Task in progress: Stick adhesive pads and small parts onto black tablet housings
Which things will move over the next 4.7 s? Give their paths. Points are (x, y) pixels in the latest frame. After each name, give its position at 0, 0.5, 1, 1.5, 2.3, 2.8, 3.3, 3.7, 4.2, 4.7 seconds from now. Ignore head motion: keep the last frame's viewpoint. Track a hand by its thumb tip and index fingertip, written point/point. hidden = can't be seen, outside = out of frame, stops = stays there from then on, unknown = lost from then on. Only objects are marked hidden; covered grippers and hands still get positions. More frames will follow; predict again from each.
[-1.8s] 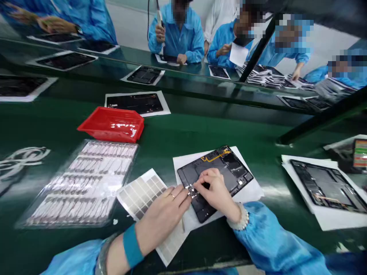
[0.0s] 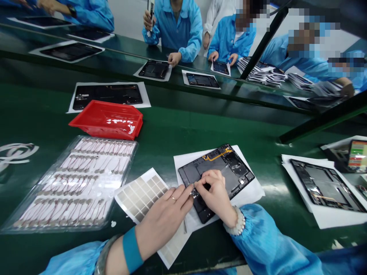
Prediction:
sheet of grey adhesive pads: (149, 211) (153, 211) (155, 209) (159, 206) stops
small round part with thin wires: hidden hidden hidden hidden hidden hidden (83, 176) (63, 219) (67, 220) (131, 215)
left hand: (182, 206)/(192, 197) (184, 208)/(192, 200) (191, 208)/(194, 199) (186, 198)/(193, 197) (187, 193)/(194, 195) (81, 182)/(88, 181) (75, 185)/(86, 181) (48, 220)/(79, 206) (45, 225)/(71, 211) (118, 231)/(135, 223)
right hand: (197, 181)/(197, 189) (197, 181)/(199, 186) (209, 174)/(206, 171) (207, 175)/(204, 174) (207, 175)/(204, 175) (205, 178)/(204, 175) (184, 189)/(183, 185) (42, 237)/(72, 226) (71, 220)/(75, 236) (132, 218)/(134, 220)

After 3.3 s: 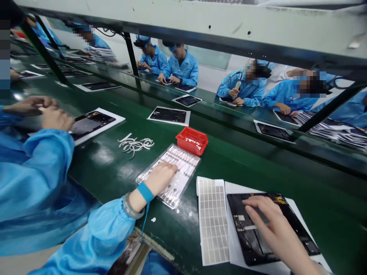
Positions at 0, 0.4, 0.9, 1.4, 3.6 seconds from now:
black tablet housing on white foam sheet: (271, 227) (271, 227) (271, 227) (271, 227) (278, 165)
small grey adhesive pad: (241, 218) hidden hidden hidden (248, 161)
small round part with thin wires: (176, 168) (184, 186) (180, 189) (212, 205) hidden
left hand: (172, 172)/(176, 172) (185, 183)/(189, 184) (176, 185)/(180, 185) (209, 209)/(213, 213) unknown
right hand: (247, 209)/(243, 207) (182, 190)/(180, 193) (181, 190)/(180, 201) (213, 208)/(212, 211) (329, 166)/(324, 166)

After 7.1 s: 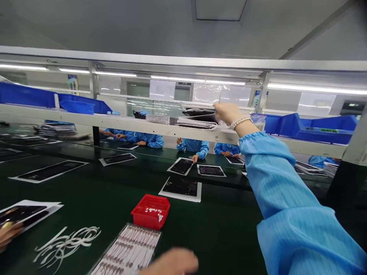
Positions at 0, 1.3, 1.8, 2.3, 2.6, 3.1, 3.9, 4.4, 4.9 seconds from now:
black tablet housing on white foam sheet: (200, 112) (225, 148) outside outside stops
stack of black tablet housings with foam sheets: (200, 115) (230, 169) outside outside stops
small grey adhesive pad: hidden hidden hidden hidden hidden (169, 267) outside outside outside

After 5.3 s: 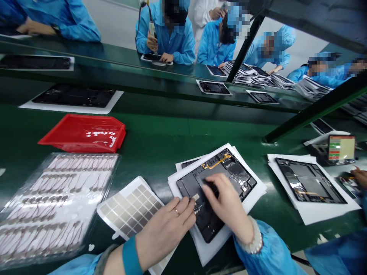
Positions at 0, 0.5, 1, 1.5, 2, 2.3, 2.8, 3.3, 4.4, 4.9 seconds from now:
small round part with thin wires: hidden hidden hidden hidden hidden (64, 229) outside (21, 260) (211, 225) (242, 188)
left hand: (189, 217)/(194, 214) (206, 221)/(199, 210) (198, 203)/(195, 199) (151, 220)/(153, 224) (58, 235)/(57, 231) (67, 232)/(65, 236) outside outside/(2, 266) unknown
right hand: (207, 185)/(205, 184) (209, 182)/(207, 181) (209, 182)/(207, 183) (207, 186)/(207, 185) (204, 191)/(206, 186) (177, 209)/(179, 203) (4, 274)/outside (39, 250)/(41, 264) (215, 215)/(215, 225) (244, 191)/(244, 196)

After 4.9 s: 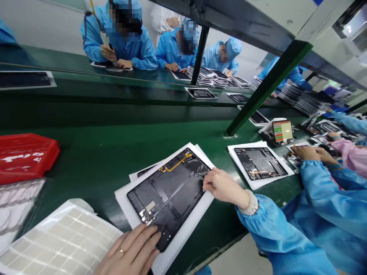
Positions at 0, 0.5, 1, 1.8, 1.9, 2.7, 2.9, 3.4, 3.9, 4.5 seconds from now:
sheet of grey adhesive pads: (66, 248) (66, 248) (66, 248) (97, 252) (95, 255) (85, 264) (85, 259) stops
black tablet housing on white foam sheet: (172, 195) (172, 195) (170, 193) (111, 126) (75, 130) stops
small grey adhesive pad: hidden hidden hidden hidden hidden (61, 215) (144, 197) (155, 206) stops
left hand: (157, 256)/(162, 234) (135, 255)/(158, 236) (132, 249)/(157, 236) (25, 254)/(13, 242) (24, 252)/(15, 246) (13, 246)/(21, 228) (90, 243)/(104, 225) (121, 236)/(145, 220) (125, 236)/(145, 220) (145, 241)/(153, 221)
right hand: (205, 186)/(205, 190) (204, 169)/(205, 171) (210, 159)/(208, 163) (148, 114)/(151, 117) (129, 127)/(130, 130) (51, 214)/(58, 220) (137, 196)/(142, 201) (154, 201)/(155, 209) (154, 201)/(154, 210) (159, 193)/(158, 193)

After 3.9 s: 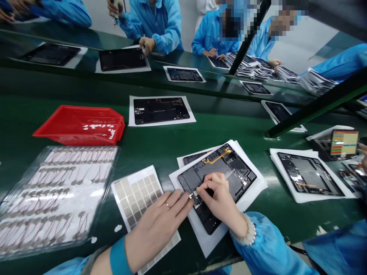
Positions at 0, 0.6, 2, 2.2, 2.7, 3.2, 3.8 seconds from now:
small round part with thin wires: hidden hidden hidden hidden hidden (74, 181) (40, 224)
left hand: (177, 210)/(192, 202) (194, 220)/(198, 204) (111, 136)/(106, 134) (98, 138)/(109, 137) (38, 173)/(48, 174) (79, 183)/(73, 186) (16, 242)/(54, 224)
right hand: (199, 187)/(199, 195) (206, 181)/(203, 181) (213, 184)/(203, 184) (212, 192)/(197, 192) (217, 190)/(208, 184) (155, 212)/(137, 224) (22, 224)/(50, 229)

